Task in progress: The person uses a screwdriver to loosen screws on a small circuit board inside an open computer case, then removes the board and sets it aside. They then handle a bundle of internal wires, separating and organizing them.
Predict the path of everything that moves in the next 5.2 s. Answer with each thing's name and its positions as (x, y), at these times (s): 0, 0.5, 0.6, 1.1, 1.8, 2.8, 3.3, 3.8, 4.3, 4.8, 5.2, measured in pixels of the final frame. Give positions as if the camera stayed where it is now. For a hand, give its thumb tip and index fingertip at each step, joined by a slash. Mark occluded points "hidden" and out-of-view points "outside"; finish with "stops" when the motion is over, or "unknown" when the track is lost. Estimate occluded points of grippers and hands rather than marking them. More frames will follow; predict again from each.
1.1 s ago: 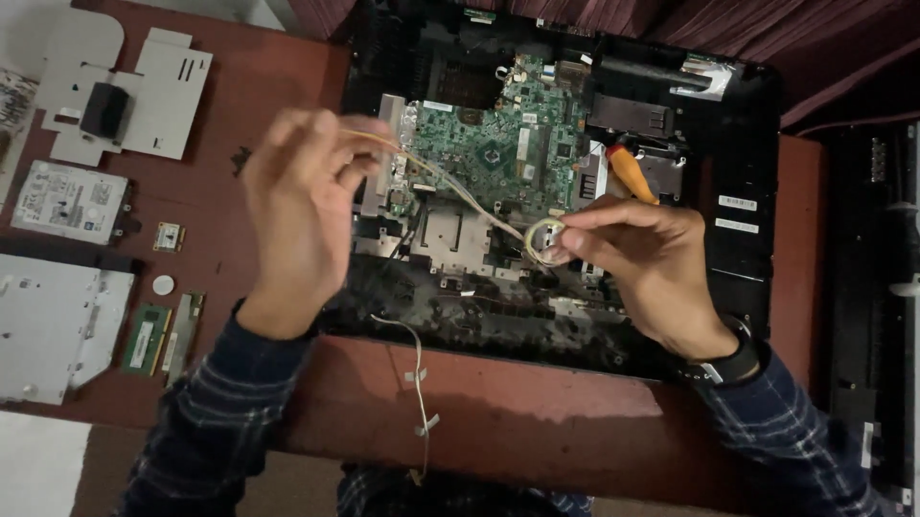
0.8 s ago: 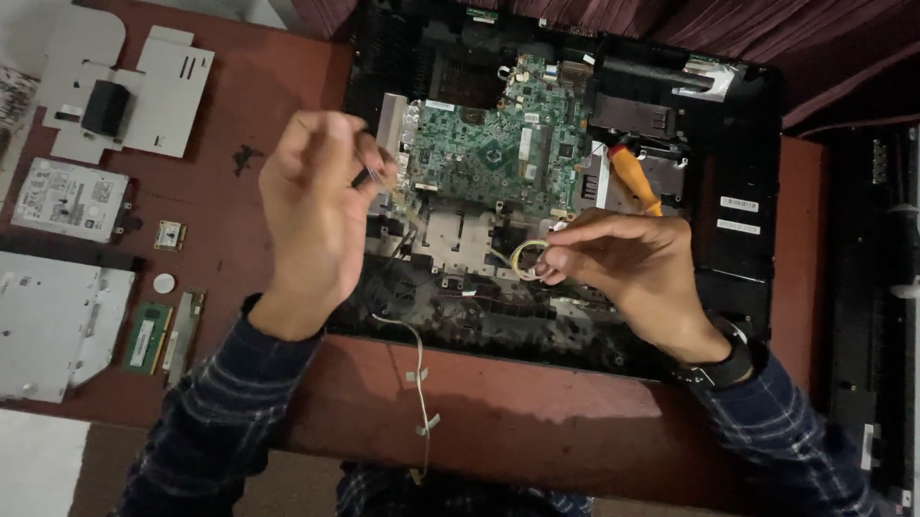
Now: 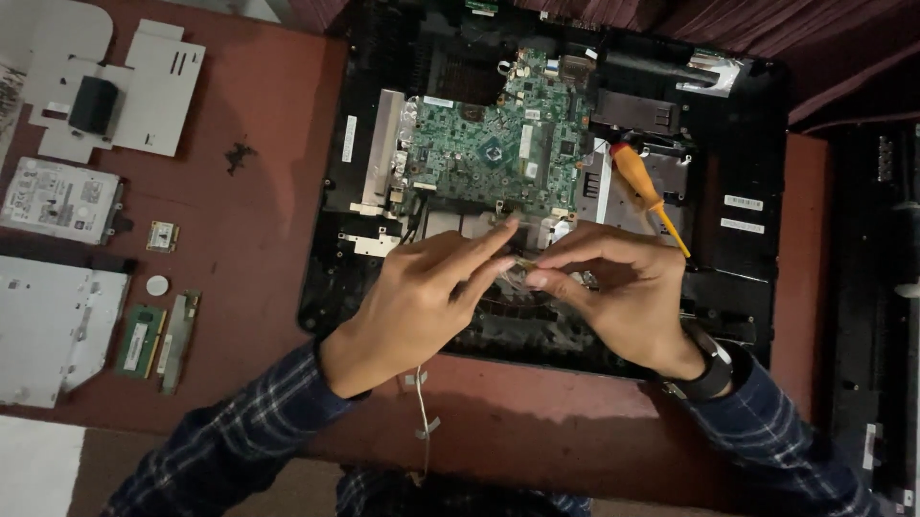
thin beige and yellow wire bundle: (523, 266) (524, 284) (524, 281) (520, 230) (491, 218) (529, 252) (530, 257) (528, 264) (485, 228) (514, 256) (519, 269)
left hand: (500, 268)/(510, 220) (514, 282)/(516, 265) (514, 279)/(514, 261) (490, 245)/(495, 230) (463, 216)/(468, 184) (502, 267)/(498, 255) (506, 264)/(510, 254) (507, 265)/(511, 254) (469, 226)/(475, 215) (513, 270)/(503, 265) (519, 278)/(530, 252)
right hand: (529, 282)/(536, 261) (534, 285)/(531, 260) (542, 270)/(543, 254) (665, 180)/(662, 180) (628, 225)/(609, 208) (525, 275)/(539, 276) (525, 278)/(545, 254) (519, 298)/(520, 287) (505, 308)/(502, 292) (520, 292)/(532, 282) (524, 292)/(542, 274)

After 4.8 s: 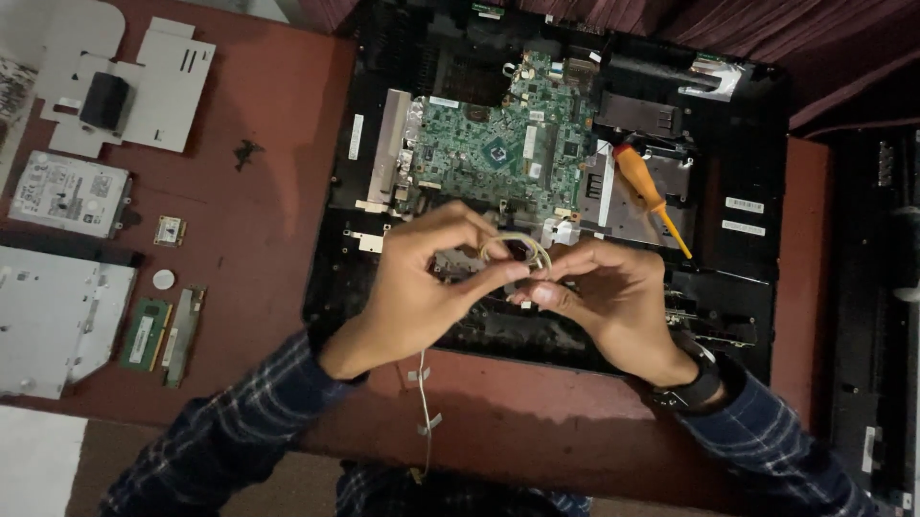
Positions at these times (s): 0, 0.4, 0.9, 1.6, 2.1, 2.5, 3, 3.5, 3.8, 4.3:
thin beige and yellow wire bundle: (517, 253) (522, 266) (522, 264) (534, 266) (525, 262) (520, 249) (523, 274) (525, 270) (323, 139) (112, 186)
left hand: (517, 266)/(507, 261) (523, 273)/(534, 248) (517, 271)/(521, 240) (524, 273)/(519, 247) (514, 268)/(512, 262) (510, 256)/(507, 252) (514, 254)/(517, 276) (508, 261)/(514, 277) (307, 146)/(301, 158) (130, 187)/(138, 169)
right hand: (523, 288)/(535, 279) (527, 288)/(545, 271) (531, 276)/(540, 260) (533, 259)/(545, 247) (526, 268)/(537, 253) (535, 267)/(538, 254) (546, 262)/(542, 264) (558, 256)/(546, 240) (557, 258)/(548, 246) (541, 275)/(535, 263)

